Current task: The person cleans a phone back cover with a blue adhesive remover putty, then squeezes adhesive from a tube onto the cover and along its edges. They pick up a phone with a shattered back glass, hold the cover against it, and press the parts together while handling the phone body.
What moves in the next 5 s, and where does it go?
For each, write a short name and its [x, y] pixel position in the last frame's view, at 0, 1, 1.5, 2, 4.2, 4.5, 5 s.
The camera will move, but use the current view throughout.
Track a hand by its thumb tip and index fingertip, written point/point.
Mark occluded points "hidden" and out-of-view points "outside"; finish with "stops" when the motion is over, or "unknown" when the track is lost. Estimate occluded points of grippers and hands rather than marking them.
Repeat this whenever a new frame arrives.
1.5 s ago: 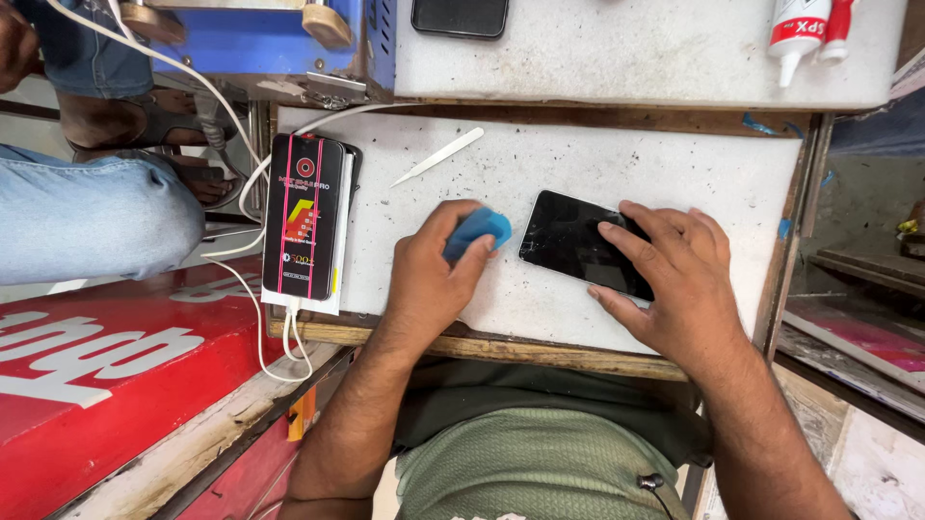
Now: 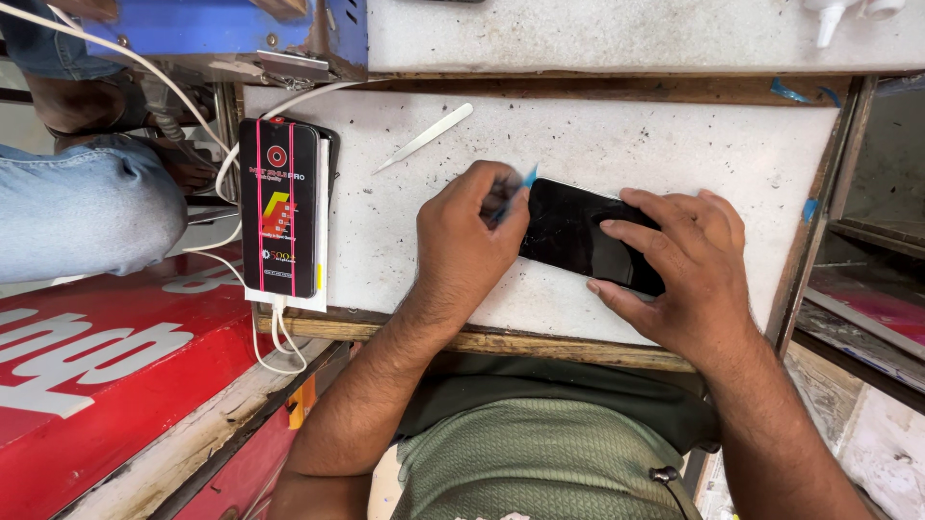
thin blue plastic pry card: [516, 195] [506, 151] [529, 150] [526, 141] [507, 156] stops
blue spool of cutting wire with yellow label: hidden hidden hidden hidden hidden [498, 280] [461, 293]
left hand: [525, 193]/[517, 186] [518, 171]/[513, 157] [535, 168]/[528, 162] [533, 166]/[519, 151] unknown
right hand: [591, 291]/[606, 229] [594, 293]/[612, 238] [593, 292]/[612, 242] [594, 291]/[613, 242] [724, 239]/[838, 125] [585, 303]/[560, 303] outside/[919, 261]

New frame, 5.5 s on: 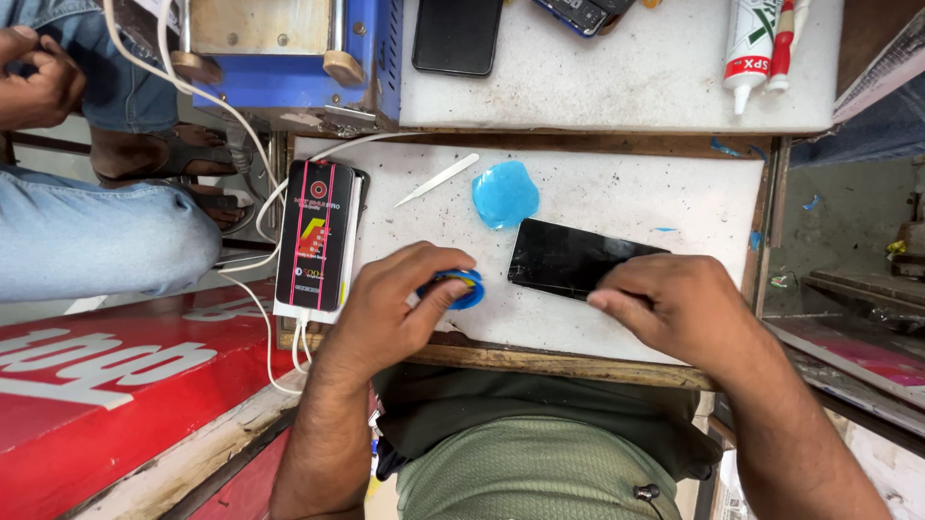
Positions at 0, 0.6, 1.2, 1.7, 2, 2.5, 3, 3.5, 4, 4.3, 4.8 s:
blue spool of cutting wire with yellow label: [454, 287] [453, 282] [454, 253] [454, 231] hidden hidden hidden hidden hidden hidden hidden
left hand: [471, 288]/[471, 264] [456, 268]/[463, 258] [486, 248]/[494, 214] [503, 292]/[494, 216] [503, 290]/[491, 219] [504, 289]/[485, 221] [505, 290]/[481, 224] [505, 289]/[478, 227] [507, 290]/[480, 231] stops
right hand: [610, 295]/[627, 291] [643, 205]/[620, 233] [546, 218]/[548, 206] [547, 223]/[545, 206] [549, 220]/[546, 204] [549, 218]/[547, 204] [552, 209]/[556, 203] [557, 207]/[562, 203] [561, 204]/[572, 205] stops

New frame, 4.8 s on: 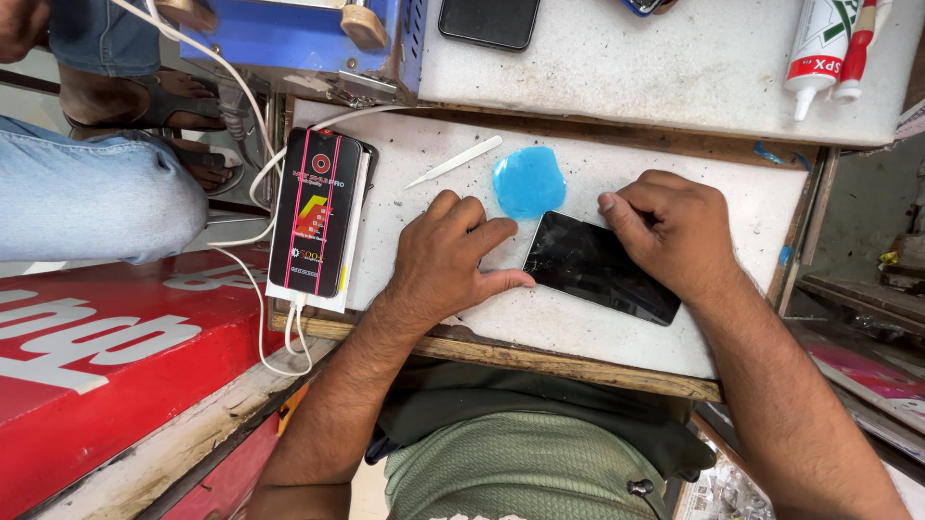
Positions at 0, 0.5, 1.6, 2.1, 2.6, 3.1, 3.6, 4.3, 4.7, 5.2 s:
left hand: [528, 296]/[509, 233] [529, 296]/[512, 235] [533, 295]/[514, 225] [534, 297]/[516, 226] [534, 297]/[518, 228] [534, 297]/[518, 231] [533, 298]/[514, 239] [536, 295]/[513, 239] [534, 296]/[507, 248] [534, 296]/[507, 252]
right hand: [602, 203]/[614, 209] [608, 198]/[620, 205] [601, 213]/[622, 210] [603, 214]/[625, 215] [609, 215]/[628, 216] stops

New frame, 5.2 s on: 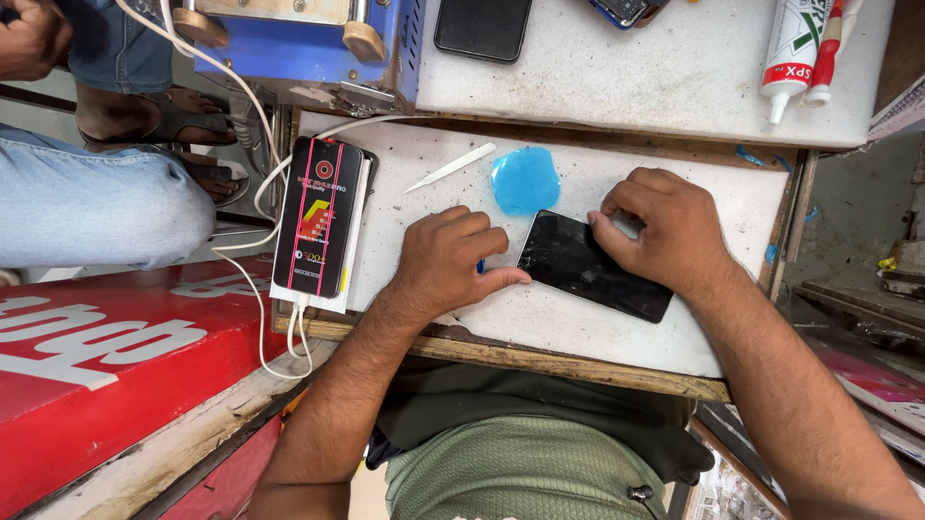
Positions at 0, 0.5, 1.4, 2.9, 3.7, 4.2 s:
left hand: [526, 291]/[500, 250] [526, 292]/[509, 239] [526, 290]/[502, 251] [526, 284]/[507, 244] [526, 281]/[512, 235] [526, 283]/[491, 260]
right hand: [598, 217]/[616, 218] [610, 218]/[624, 222] [600, 217]/[620, 221] [609, 217]/[628, 227] [616, 220]/[631, 229] [593, 218]/[614, 223]

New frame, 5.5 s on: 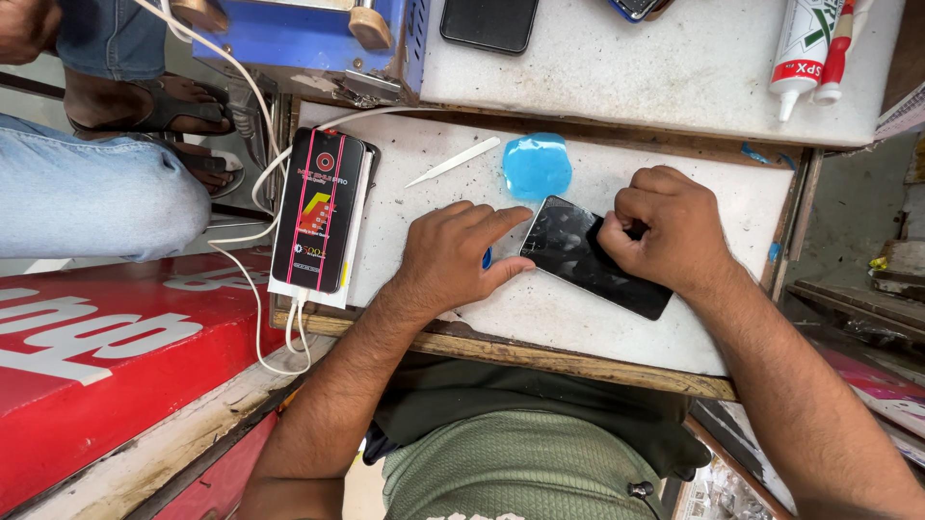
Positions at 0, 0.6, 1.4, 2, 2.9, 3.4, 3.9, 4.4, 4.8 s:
thin blue plastic pry card: [536, 166] [536, 166] [536, 166] [536, 166] [536, 166] [536, 166] [520, 178] [500, 184] [483, 166]
blue spool of cutting wire with yellow label: [486, 259] [476, 245] hidden hidden [507, 270] hidden hidden hidden hidden
left hand: [533, 276]/[525, 211] [512, 230]/[504, 219] [531, 173]/[519, 161] [513, 150]/[496, 144] [549, 293]/[528, 224] [542, 290]/[525, 223] stops
right hand: [614, 215]/[629, 225] [554, 297]/[588, 201] [568, 298]/[589, 213] [571, 299]/[589, 213] [590, 196]/[616, 180] [545, 179]/[572, 169] [516, 163]/[547, 150] [489, 143]/[525, 135] [476, 110]/[514, 114]

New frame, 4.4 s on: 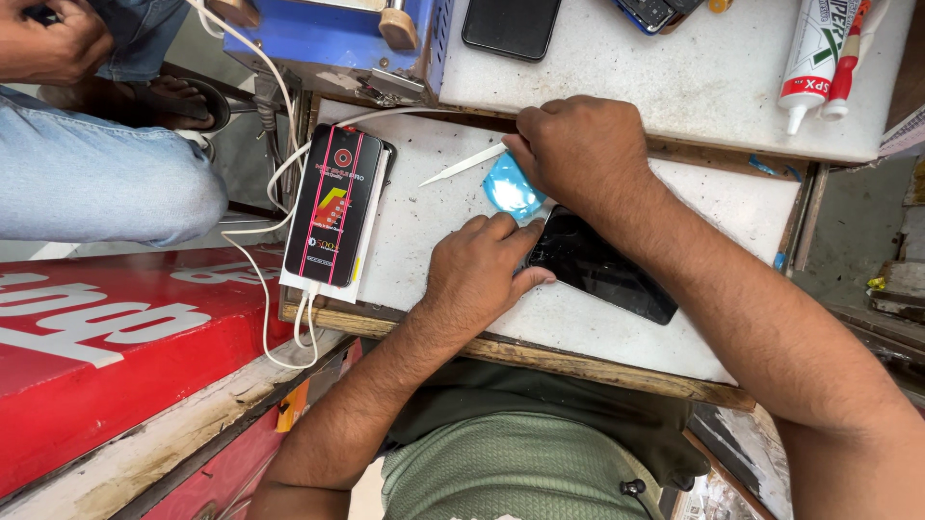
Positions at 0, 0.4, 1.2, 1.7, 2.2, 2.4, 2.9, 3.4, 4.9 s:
thin blue plastic pry card: [515, 185] [499, 167] [511, 325] stops
black phone with cracked glass: [603, 266] [600, 266] [615, 268] [622, 275] [622, 272] [624, 272] [625, 274] [625, 273] hidden
blue spool of cutting wire with yellow label: hidden hidden [470, 292] [427, 262] stops
left hand: [553, 290]/[535, 229] [550, 290]/[535, 228] [501, 297]/[480, 281] [586, 263]/[614, 246] [601, 305]/[632, 229] [584, 316]/[628, 229] [586, 315]/[629, 228] [590, 309]/[633, 228] outside
right hand: [508, 144]/[542, 137] [498, 111]/[533, 116] [671, 357]/[661, 334] [589, 351]/[588, 338] [590, 345]/[591, 337] [589, 341]/[591, 334] [590, 341]/[593, 334] [594, 341]/[595, 332] [605, 354]/[603, 344]

